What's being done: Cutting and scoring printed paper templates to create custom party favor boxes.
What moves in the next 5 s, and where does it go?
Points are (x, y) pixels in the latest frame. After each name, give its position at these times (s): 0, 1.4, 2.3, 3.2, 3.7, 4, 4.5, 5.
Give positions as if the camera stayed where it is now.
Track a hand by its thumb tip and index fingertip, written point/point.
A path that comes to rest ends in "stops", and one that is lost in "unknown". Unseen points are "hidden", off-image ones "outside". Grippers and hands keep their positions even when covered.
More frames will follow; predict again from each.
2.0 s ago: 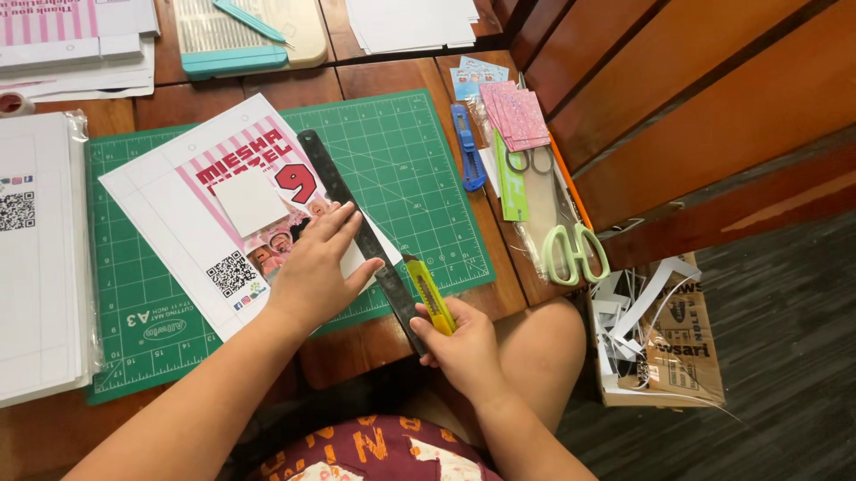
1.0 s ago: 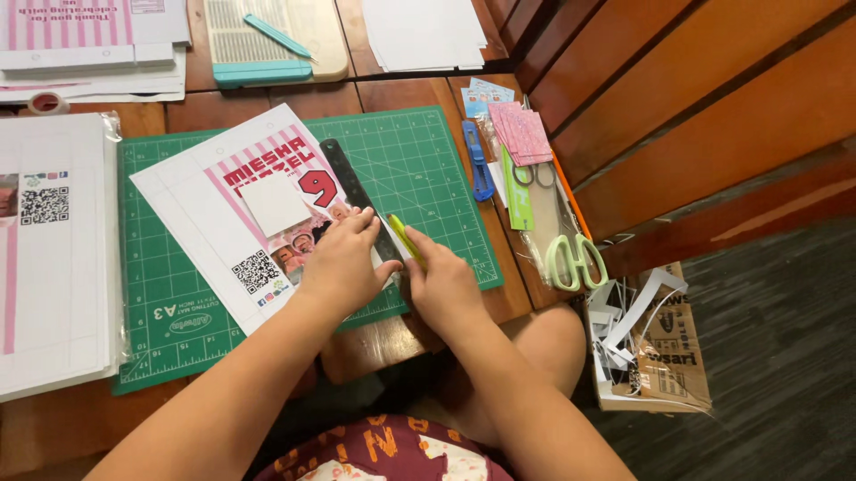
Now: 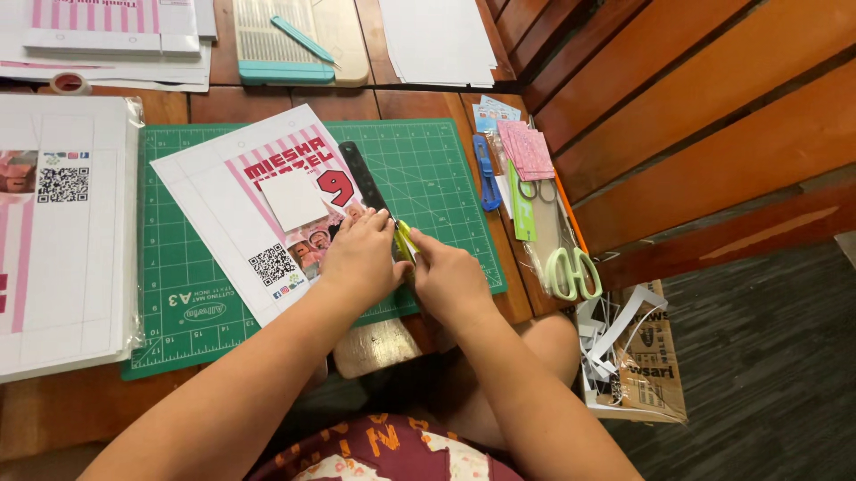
pink striped printed template sheet: (284, 216) (284, 216) (287, 217) (322, 231) (324, 237) stops
metal ruler: (387, 234) (392, 238) (401, 245) (425, 218) (394, 222) stops
yellow utility knife: (407, 244) (456, 292) (448, 299) (469, 278) (431, 268) (429, 269) stops
left hand: (406, 269)/(391, 223) (409, 267)/(390, 222) (342, 323)/(360, 274) (330, 340)/(354, 298) (371, 241)/(366, 190) (385, 229)/(377, 150) (385, 229)/(370, 146) (384, 229)/(369, 147)
right hand: (421, 259)/(411, 235) (435, 316)/(458, 286) (434, 328)/(445, 324) (447, 309)/(451, 288) (413, 299)/(418, 282) (412, 300)/(418, 276) (413, 302)/(413, 284) (414, 304)/(412, 286)

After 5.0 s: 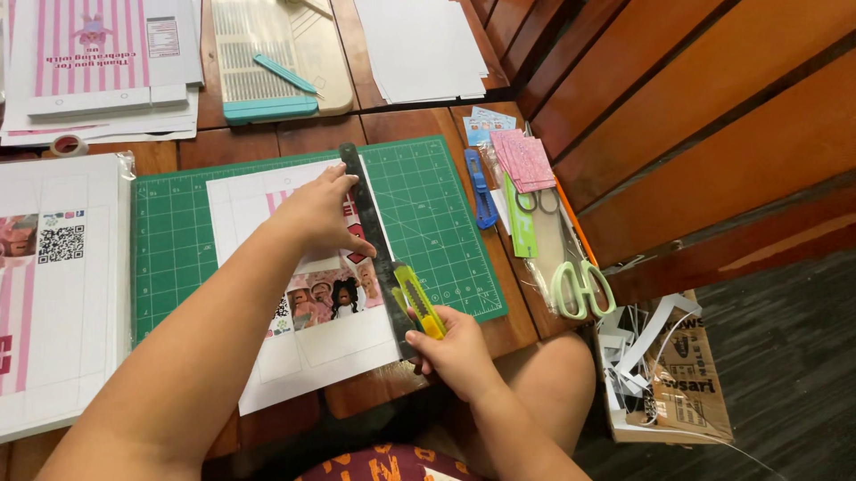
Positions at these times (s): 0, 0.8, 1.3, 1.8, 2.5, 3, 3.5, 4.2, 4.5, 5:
yellow utility knife: (419, 302) (433, 305) (428, 303) (430, 303) (429, 304) (440, 308) (390, 187) (373, 179) (372, 176) (373, 185)
left hand: (373, 258)/(354, 175) (376, 260)/(354, 176) (373, 263)/(356, 181) (374, 262)/(357, 180) (376, 263)/(357, 180) (391, 277)/(358, 181) (376, 259)/(359, 178) (349, 214)/(349, 177) stops
right hand: (406, 335)/(405, 315) (414, 336)/(415, 323) (412, 339)/(414, 335) (413, 339)/(415, 335) (413, 340)/(416, 337) (427, 334)/(431, 323) (388, 206)/(392, 174) (380, 192)/(375, 165) (376, 189)/(372, 165) (379, 196)/(375, 173)

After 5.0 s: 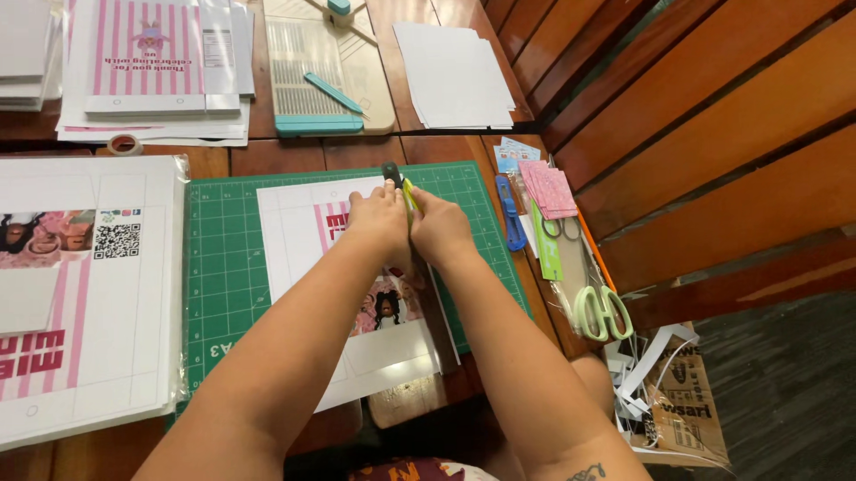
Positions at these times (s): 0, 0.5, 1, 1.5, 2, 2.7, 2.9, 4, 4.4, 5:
yellow utility knife: (411, 202) (421, 243) (436, 285) (447, 322) (455, 341) (509, 304) (513, 278) (526, 283) stops
left hand: (403, 232)/(402, 191) (410, 255)/(402, 192) (414, 264)/(403, 193) (431, 286)/(402, 196) (429, 291)/(402, 198) (432, 290)/(401, 193) (432, 274)/(402, 193) (312, 412)/(273, 388) (299, 394)/(286, 378) (328, 404)/(317, 396)
right hand: (416, 212)/(412, 191) (428, 253)/(423, 229) (445, 303)/(440, 275) (458, 343)/(452, 312) (465, 367)/(458, 330) (510, 317)/(512, 300) (514, 286)/(519, 283) (437, 355)/(450, 322) (435, 344)/(443, 336) (450, 328)/(442, 316)

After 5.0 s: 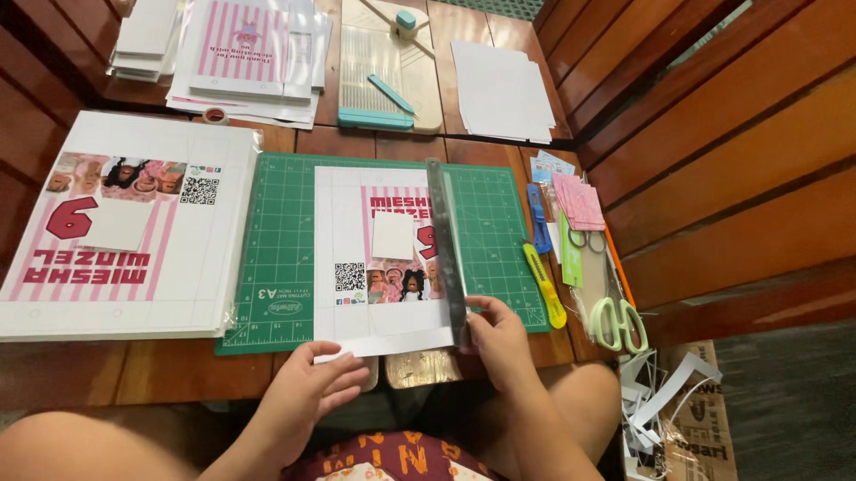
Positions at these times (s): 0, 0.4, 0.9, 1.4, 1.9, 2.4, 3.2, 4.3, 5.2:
pink striped printed template sheet: (383, 259) (384, 258) (387, 253) (374, 248) (363, 229) (370, 243) (373, 250) (363, 249) (363, 236)
metal ruler: (448, 254) (449, 246) (474, 247) (512, 229) (515, 231) (518, 242) (510, 254) (508, 265) (510, 252)
left hand: (351, 355)/(341, 351) (351, 364)/(340, 340) (358, 376)/(343, 336) (322, 333)/(309, 324) (323, 279)/(285, 265) (312, 274)/(278, 244) (406, 266)/(395, 203) (421, 340)/(446, 271) (404, 249)/(385, 209)
right hand: (468, 314)/(462, 303) (460, 308)/(465, 315) (503, 304)/(504, 303) (525, 300)/(525, 301) (524, 301)/(522, 302) (524, 306)/(522, 306) (515, 325)/(515, 322) (511, 335)/(511, 333) (511, 334)/(512, 316)

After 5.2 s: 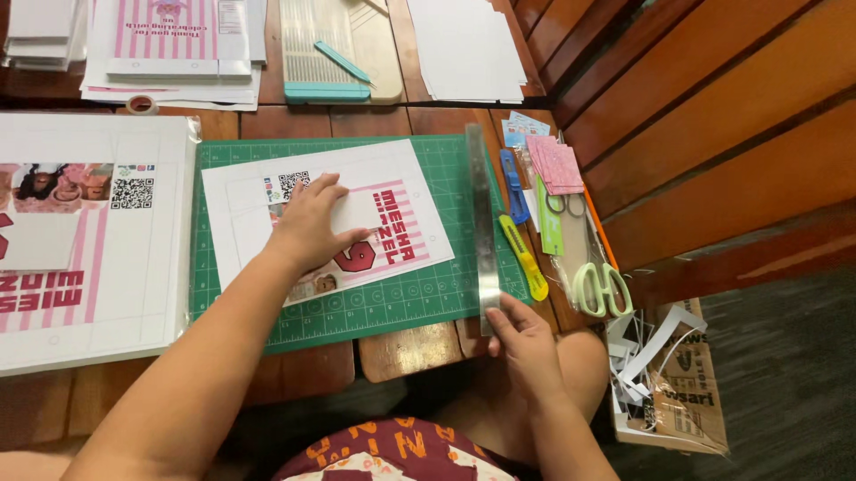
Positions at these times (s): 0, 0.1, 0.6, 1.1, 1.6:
metal ruler: (483, 227) (474, 222) (428, 219) stops
left hand: (370, 234)/(346, 193) (365, 237)/(345, 194) (423, 208)/(402, 159) (429, 213)/(409, 157) (428, 213)/(410, 157)
right hand: (490, 313)/(491, 293) (487, 313)/(490, 290) (454, 292)/(455, 272) stops

